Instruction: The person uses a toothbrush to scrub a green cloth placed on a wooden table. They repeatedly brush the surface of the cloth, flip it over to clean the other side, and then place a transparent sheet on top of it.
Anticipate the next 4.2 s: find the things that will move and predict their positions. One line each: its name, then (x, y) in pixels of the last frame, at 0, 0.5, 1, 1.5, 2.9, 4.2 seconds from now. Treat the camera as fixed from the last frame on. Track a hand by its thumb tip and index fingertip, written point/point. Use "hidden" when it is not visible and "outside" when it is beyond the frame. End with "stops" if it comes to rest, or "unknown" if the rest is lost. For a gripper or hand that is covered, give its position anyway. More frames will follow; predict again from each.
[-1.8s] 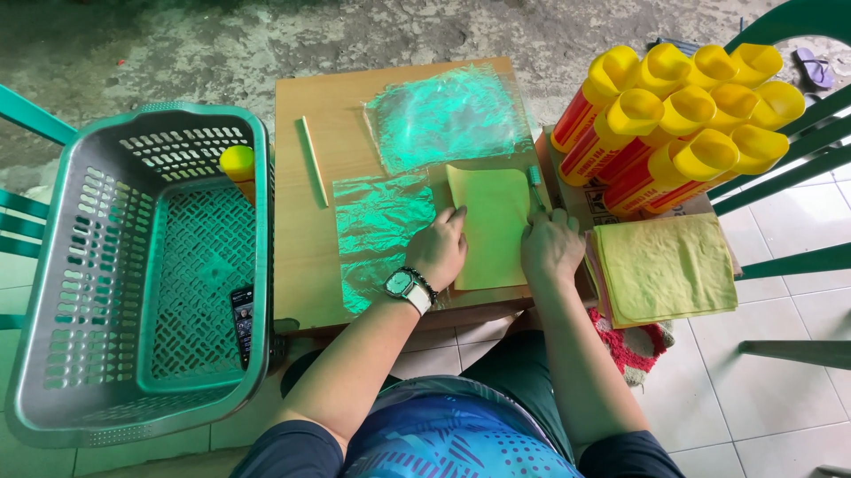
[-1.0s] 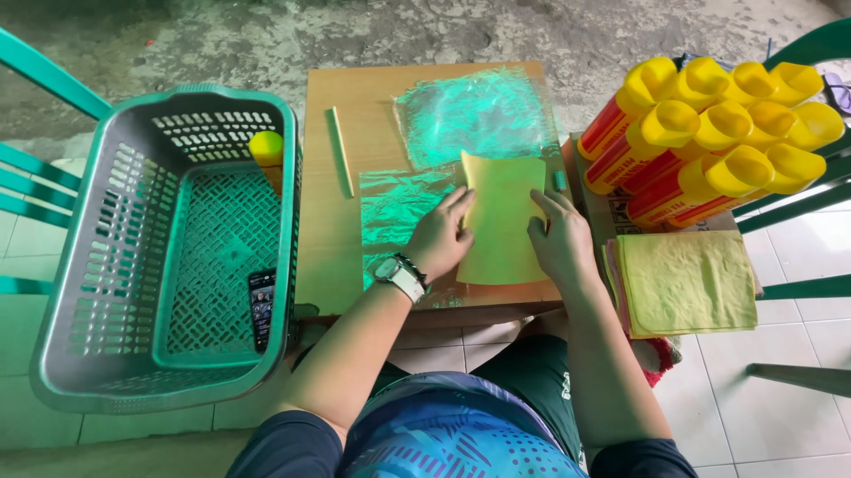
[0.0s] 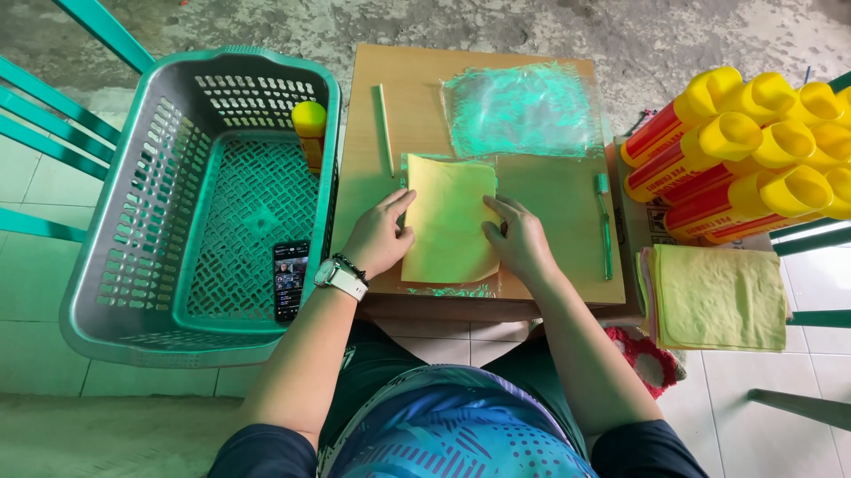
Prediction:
yellow-green cloth: (449, 220) (455, 223) (462, 227) (475, 236) (485, 227) (484, 230)
green toothbrush: (605, 226) (605, 226) (605, 226) (605, 216) (489, 224) (466, 228)
single transparent plastic sheet: (449, 226) (449, 226) (462, 226) (475, 237) (474, 224) (479, 228)
left hand: (407, 233)/(413, 194) (413, 234)/(417, 201) (436, 254)/(423, 229) (467, 273)/(438, 251) (437, 235)/(431, 200) (441, 240)/(435, 201)
right hand: (489, 225)/(487, 198) (488, 230)/(490, 205) (505, 234)/(501, 222) (600, 234)/(612, 223) (528, 256)/(514, 233) (497, 263)/(480, 240)

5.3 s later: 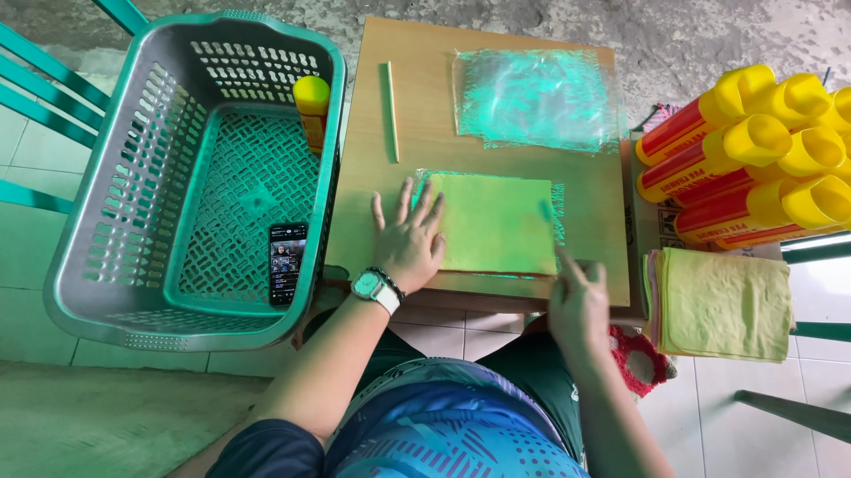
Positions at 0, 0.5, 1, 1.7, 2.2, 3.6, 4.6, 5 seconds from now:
green toothbrush: (556, 242) (549, 263) (493, 279) (534, 269) (564, 261) (531, 248) (500, 239) (479, 183)
left hand: (440, 235)/(443, 196) (446, 246)/(448, 210) (450, 251)/(446, 209) (450, 251)/(445, 212) (469, 256)/(468, 222) (475, 265)/(447, 199) (474, 278)/(426, 180) (473, 279)/(430, 179)
right hand: (560, 283)/(553, 252) (562, 307)/(552, 275) (515, 322)/(500, 288) (547, 310)/(539, 282) (578, 303)/(568, 275) (548, 285)/(537, 259) (507, 235)/(507, 230) (479, 181)/(485, 174)

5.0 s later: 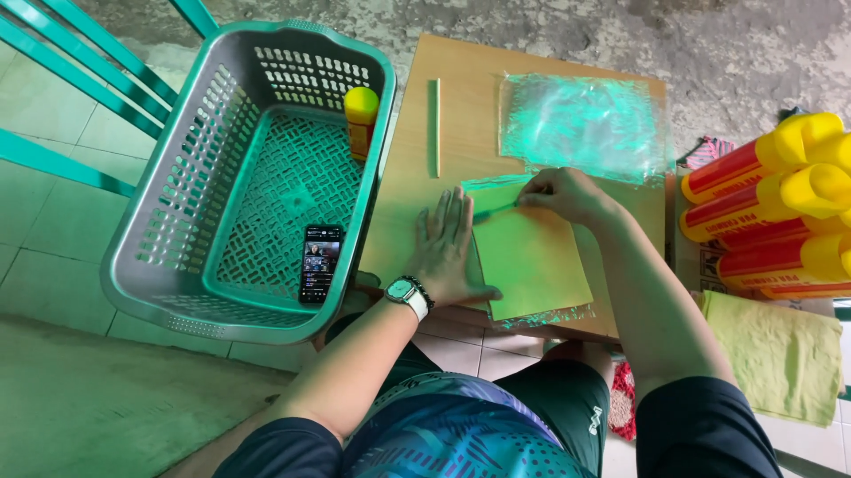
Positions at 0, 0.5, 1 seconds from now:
green toothbrush: (516, 204) (540, 172) (570, 213)
left hand: (502, 301)/(470, 198) (498, 272)/(474, 198) (498, 245)/(481, 205)
right hand: (516, 203)/(522, 196) (551, 192)/(547, 175) (571, 242)/(571, 228)

